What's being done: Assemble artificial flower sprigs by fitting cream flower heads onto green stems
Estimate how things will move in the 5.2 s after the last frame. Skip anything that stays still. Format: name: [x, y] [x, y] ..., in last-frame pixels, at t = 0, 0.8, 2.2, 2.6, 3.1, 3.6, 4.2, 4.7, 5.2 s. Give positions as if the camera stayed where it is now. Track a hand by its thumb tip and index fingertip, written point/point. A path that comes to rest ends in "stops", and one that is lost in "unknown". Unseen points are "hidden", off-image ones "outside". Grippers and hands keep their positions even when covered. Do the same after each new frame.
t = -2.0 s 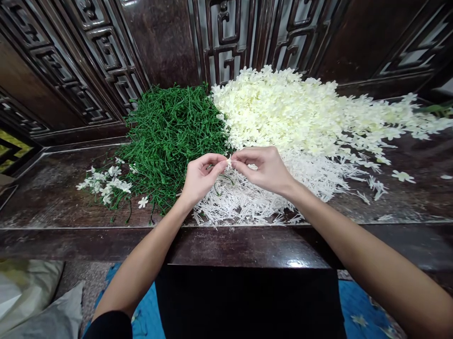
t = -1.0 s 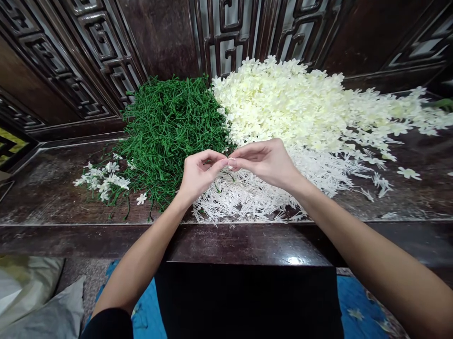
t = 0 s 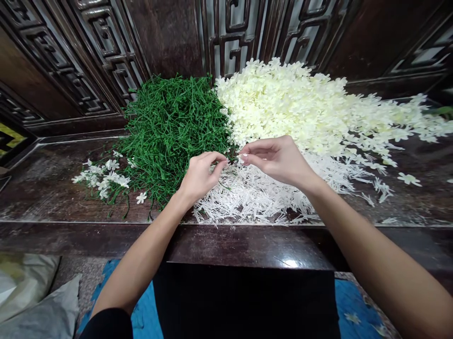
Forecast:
left hand: [224, 162]/[228, 164] [227, 164]/[230, 166] [230, 160]/[230, 163] [230, 162]/[233, 164] [224, 162]/[230, 165] [222, 164]/[229, 167] [218, 165]/[227, 169] [216, 167]/[226, 171] [226, 159]/[231, 158]
right hand: [240, 158]/[236, 159] [241, 159]/[236, 160] [231, 163]/[250, 151] [238, 161]/[261, 155] [240, 161]/[264, 163] [241, 160]/[262, 168] [237, 162]/[262, 172] [234, 164]/[264, 171] [234, 160]/[261, 155]

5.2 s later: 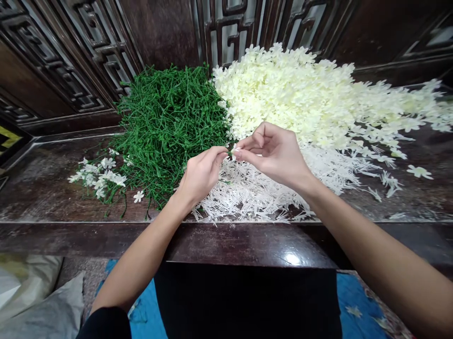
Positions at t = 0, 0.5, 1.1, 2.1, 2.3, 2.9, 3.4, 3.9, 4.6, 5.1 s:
cream flower head: [234, 153] [233, 155] [224, 147] [209, 142] [209, 144] [204, 142] stops
green plastic stem: [229, 153] [229, 158] [221, 156] [210, 156] stops
cream flower head: hidden hidden hidden [242, 143] [237, 152] [233, 152] [230, 153] stops
left hand: [224, 155]/[229, 154] [224, 160]/[230, 162] [225, 149]/[223, 148] [231, 165]/[214, 152] [236, 165]/[211, 161] [232, 157]/[208, 158] [234, 155]/[215, 157] [232, 156]/[212, 155] [233, 156]/[209, 156] [234, 158]/[209, 157]
right hand: [232, 156]/[261, 149] [231, 159]/[259, 153] [251, 132]/[252, 131] [244, 147]/[238, 144] [231, 158]/[233, 148] [233, 157]/[234, 147] [231, 160]/[234, 146] [230, 160]/[234, 150] stops

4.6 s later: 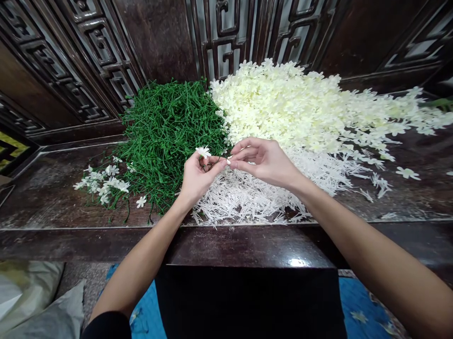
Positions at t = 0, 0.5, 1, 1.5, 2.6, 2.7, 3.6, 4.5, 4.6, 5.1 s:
cream flower head: [204, 152] [204, 151] [208, 153] [192, 147] [207, 152] stops
cream flower head: [229, 161] [228, 162] [228, 163] [217, 154] [224, 155] [223, 155] [225, 163] [224, 161] stops
white plastic stamen: hidden hidden hidden hidden hidden [233, 164] [237, 156] [237, 159] [241, 158] [246, 152]
left hand: [230, 162]/[208, 163] [232, 164]/[208, 163] [233, 167]/[213, 164] [212, 157]/[196, 161] [221, 158]/[221, 158] [221, 158]/[220, 158] [223, 163]/[227, 162] [228, 164]/[226, 161] [225, 163]/[226, 159] [222, 163]/[223, 160]
right hand: [226, 167]/[231, 157] [226, 168]/[230, 158] [227, 166]/[236, 160] [243, 154]/[249, 145] [241, 178]/[232, 178] [241, 173]/[232, 173] [236, 160]/[238, 154] [238, 161]/[236, 161] [238, 161]/[237, 161] [240, 156]/[235, 154]

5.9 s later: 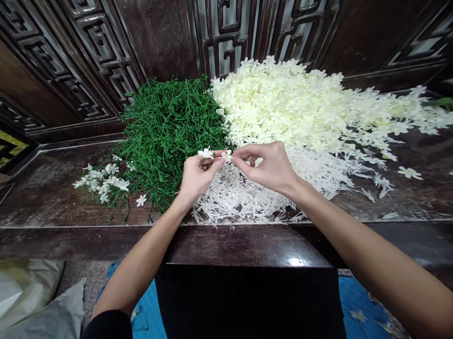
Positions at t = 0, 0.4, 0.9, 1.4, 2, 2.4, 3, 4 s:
cream flower head: [206, 153] [201, 154] [197, 154] [200, 158] [204, 159] [207, 153] [210, 160] [219, 173]
green plastic stem: [208, 161] [211, 155] [210, 156] [210, 163] [215, 156] [211, 161] [221, 160] [224, 164]
cream flower head: [227, 156] [229, 155] [230, 157] [234, 161] [231, 158] [239, 148] [234, 155] [231, 157]
left hand: [227, 160]/[227, 156] [227, 156]/[227, 151] [233, 160]/[224, 158] [234, 162]/[224, 165] [230, 160]/[222, 163] [225, 157]/[221, 154] [227, 161]/[228, 163] [222, 165]/[229, 167]
right hand: [234, 159]/[226, 162] [234, 157]/[228, 161] [229, 160]/[225, 161] [223, 174]/[220, 159] [226, 167]/[226, 164] [233, 157]/[235, 157] [230, 165]/[230, 162] [231, 163]/[224, 170]

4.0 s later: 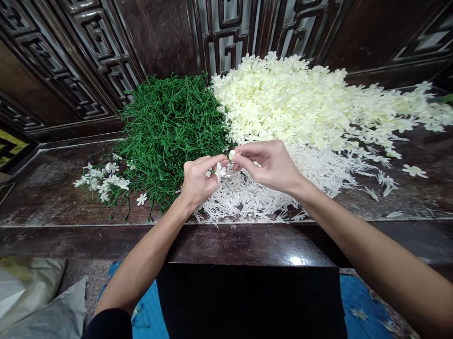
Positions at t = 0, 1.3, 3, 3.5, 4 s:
cream flower head: [220, 171] [224, 163] hidden [77, 188] [77, 188]
green plastic stem: hidden hidden hidden [239, 124] [231, 150]
left hand: [223, 164]/[230, 166] [220, 161]/[231, 160] [92, 115]/[101, 136] [178, 137]/[174, 129] [218, 158]/[230, 152]
right hand: [232, 161]/[225, 168] [230, 162]/[228, 161] [247, 144]/[241, 142] [247, 139]/[237, 142] [236, 153]/[234, 145]

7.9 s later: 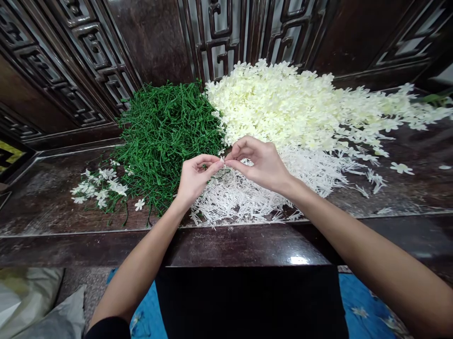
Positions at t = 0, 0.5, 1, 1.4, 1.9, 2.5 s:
green plastic stem: [204, 167] [203, 167] [205, 168] [219, 172] [222, 166] [222, 165]
cream flower head: [222, 160] [225, 163] [227, 162] [232, 157] [233, 155] [229, 158]
left hand: [226, 163]/[222, 164] [226, 163]/[222, 166] [223, 161]/[221, 165] [217, 161]/[210, 159] [220, 161]/[218, 159] [223, 160]/[221, 161]
right hand: [224, 164]/[232, 159] [218, 174]/[217, 165] [221, 168]/[222, 166] [227, 161]/[229, 164] [228, 159]/[229, 163] [225, 161]/[224, 163]

